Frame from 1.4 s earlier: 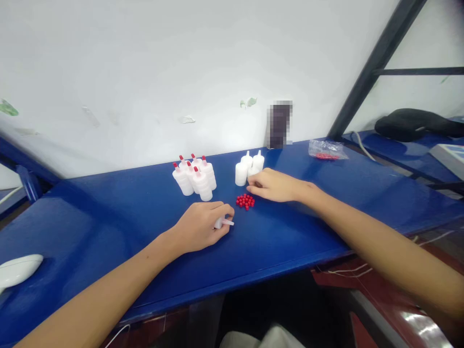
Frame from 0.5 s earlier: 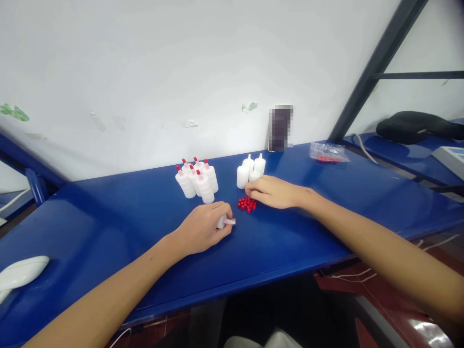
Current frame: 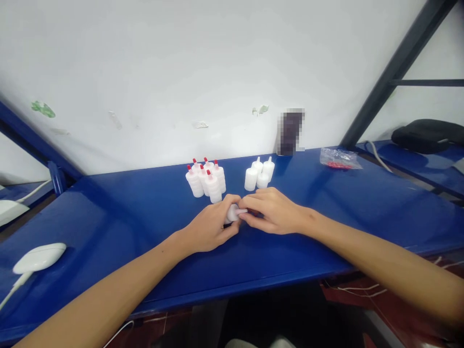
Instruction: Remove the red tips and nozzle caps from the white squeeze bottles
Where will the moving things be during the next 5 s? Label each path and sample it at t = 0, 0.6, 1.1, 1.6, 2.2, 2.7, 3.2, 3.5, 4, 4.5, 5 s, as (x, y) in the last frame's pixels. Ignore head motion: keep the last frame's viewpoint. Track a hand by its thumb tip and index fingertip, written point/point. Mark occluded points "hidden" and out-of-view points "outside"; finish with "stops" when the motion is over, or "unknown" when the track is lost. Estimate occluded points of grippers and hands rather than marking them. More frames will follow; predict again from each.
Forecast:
white nozzle cap: (234, 213) (269, 167) stops
white nozzle cap: hidden hidden hidden hidden hidden hidden hidden (230, 214) (234, 218) (234, 225) (234, 224)
left hand: (239, 222)/(242, 209) (236, 214)/(241, 220) (239, 215)/(246, 218) (239, 215)/(244, 223) (238, 218)/(245, 220) (238, 219)/(244, 222) (238, 221)/(246, 222) (240, 216)/(239, 213) (241, 219)/(236, 223) (244, 227)/(241, 228) (246, 228)/(235, 231)
right hand: (241, 217)/(245, 219) (269, 168)/(270, 169) (268, 168)/(271, 171) (269, 171)/(268, 168) (261, 166)/(267, 172) (269, 174)/(264, 170) (264, 167)/(262, 168) (252, 190)/(258, 194) (239, 220)/(253, 226) (265, 191)/(269, 197) (265, 198)/(276, 204)

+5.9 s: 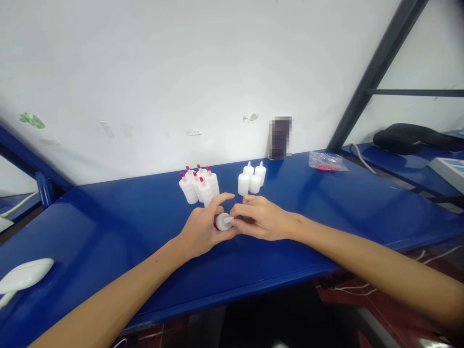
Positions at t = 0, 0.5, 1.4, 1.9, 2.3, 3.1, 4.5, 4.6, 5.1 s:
white nozzle cap: (224, 221) (256, 170) (254, 176) (254, 176) (254, 176) (254, 176) hidden hidden hidden
white squeeze bottle: (207, 194) (190, 187) (218, 211) (223, 214) (225, 218) (226, 217) (230, 210) (232, 216) (232, 220)
small red tip: hidden hidden (222, 199) (232, 207) (237, 212) (237, 212) hidden hidden hidden
left hand: (235, 226)/(233, 199) (203, 187)/(193, 181) (224, 211)/(225, 204) (225, 214)/(232, 214) (232, 222)/(235, 218) (233, 222)/(239, 215) (240, 207)/(239, 211) (240, 213)/(239, 218) (238, 219)/(238, 218)
right hand: (232, 225)/(237, 226) (264, 165)/(268, 173) (279, 151)/(284, 157) (277, 152)/(284, 158) (276, 151)/(283, 159) (274, 174)/(294, 174) (238, 201)/(247, 205) (241, 205)/(254, 212) (242, 213)/(249, 219)

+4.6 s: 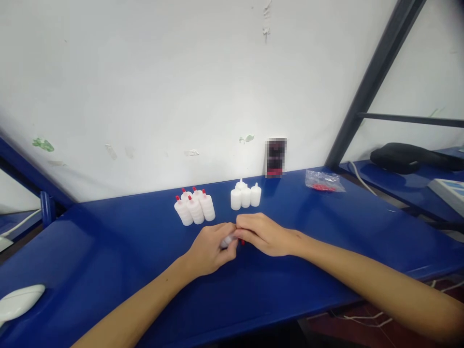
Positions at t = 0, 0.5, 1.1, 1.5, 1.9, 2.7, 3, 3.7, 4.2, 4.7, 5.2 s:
white squeeze bottle: (226, 242) (225, 247) (225, 256) (209, 245) (213, 228) (226, 245) (214, 234) (218, 242) (229, 251) (224, 249) (218, 235)
white nozzle cap: hidden hidden hidden hidden hidden (232, 242) (244, 215) (251, 209) stops
small red tip: hidden hidden hidden hidden hidden hidden (220, 229) (231, 234) hidden hidden hidden
left hand: (234, 239)/(233, 244) (232, 246)/(232, 244) (238, 267)/(234, 273) (221, 230)/(222, 242) (221, 221)/(224, 228) (239, 251)/(239, 244) (217, 227)/(220, 235) (227, 243)/(225, 240) (232, 249)/(232, 252) (228, 247)/(231, 246) (223, 232)/(223, 234)
right hand: (234, 233)/(248, 239) (235, 241)/(243, 247) (241, 257)/(252, 266) (250, 222)/(258, 226) (258, 226)/(266, 229) (234, 242)/(242, 247) (250, 212)/(255, 217) (252, 210)/(258, 219) (237, 246)/(245, 252) (253, 222)/(260, 223) (255, 222)/(260, 230)

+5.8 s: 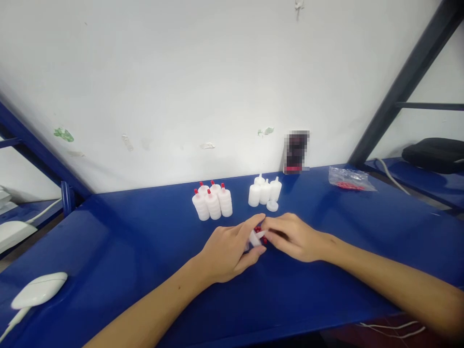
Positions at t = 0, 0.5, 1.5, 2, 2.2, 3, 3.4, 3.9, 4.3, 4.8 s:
white squeeze bottle: (252, 239) (249, 243) (243, 251) (249, 244) (246, 242) (254, 253) (256, 250) (239, 229) stops
white nozzle cap: (256, 237) (272, 199) stops
small red tip: hidden hidden (252, 243) (260, 239) (261, 237) (267, 251) (270, 249) hidden hidden hidden
left hand: (261, 246)/(263, 216) (254, 242)/(250, 252) (254, 246)/(252, 255) (256, 244)/(257, 247) (254, 240)/(258, 239) (261, 255)/(258, 257) (262, 249)/(260, 255) (241, 229)/(249, 224) (243, 230)/(248, 228) (243, 230)/(247, 227)
right hand: (266, 237)/(269, 244) (278, 197)/(285, 204) (274, 198)/(279, 205) (262, 249)/(267, 245) (263, 241)/(267, 243) (270, 246)/(274, 256) (270, 244)/(275, 257) (276, 211)/(281, 219) (275, 219)/(284, 228) (275, 216)/(287, 227)

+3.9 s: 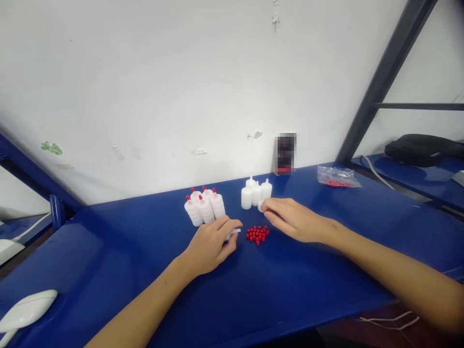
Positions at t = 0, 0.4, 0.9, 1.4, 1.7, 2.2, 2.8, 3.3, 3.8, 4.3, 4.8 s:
white squeeze bottle: (231, 233) (231, 235) (229, 235) (237, 244) (230, 236) (232, 241) (238, 242) (244, 252) (233, 240) (236, 245) (236, 245)
white nozzle cap: hidden hidden hidden (240, 244) (261, 207) (263, 198) stops
small red tip: hidden hidden hidden hidden (235, 229) (242, 234) (252, 237) (259, 247) hidden hidden hidden
left hand: (234, 233)/(242, 227) (235, 234)/(241, 231) (236, 235)/(240, 231) (242, 251)/(253, 229) (233, 238)/(242, 225) (241, 237)/(245, 241) (253, 252)/(249, 239) (255, 257)/(249, 258) (240, 240)/(246, 233) (244, 245)/(248, 239) (244, 246)/(247, 242)
right hand: (266, 214)/(272, 221) (267, 221)/(276, 229) (266, 218)/(279, 228) (254, 245)/(257, 250) (271, 209)/(279, 217) (270, 198)/(278, 204) (256, 246)/(259, 241) (253, 250)/(266, 253) (266, 222)/(277, 229) (275, 226)/(276, 227) (276, 227)/(269, 227)

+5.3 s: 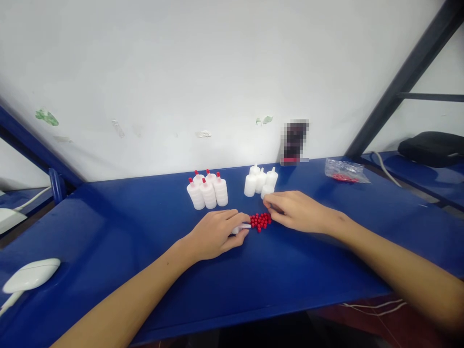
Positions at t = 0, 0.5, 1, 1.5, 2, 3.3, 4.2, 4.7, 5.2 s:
white squeeze bottle: (238, 229) (236, 224) (238, 228) (240, 232) (241, 232) (258, 174) stops
white nozzle cap: hidden (252, 213) (269, 183) stops
white squeeze bottle: (221, 191) (221, 191) (221, 191) (221, 191) (221, 191) (221, 191) (221, 191) (221, 190) (234, 215)
small red tip: hidden (244, 220) (248, 221) (253, 226) (253, 224) hidden hidden hidden hidden
left hand: (246, 231)/(249, 225) (252, 232)/(251, 198) (247, 226)/(250, 226) (254, 237)/(249, 227) (257, 241)/(253, 230) (271, 171)/(270, 171) (229, 223)/(233, 228) (217, 223)/(220, 225) (222, 227)/(225, 218)
right hand: (273, 211)/(274, 214) (260, 210)/(265, 219) (275, 183)/(282, 191) (267, 212)/(273, 218) (251, 235)/(269, 234) (274, 209)/(282, 215) (275, 208)/(277, 213) (221, 181)/(222, 177) (230, 205)/(233, 206)

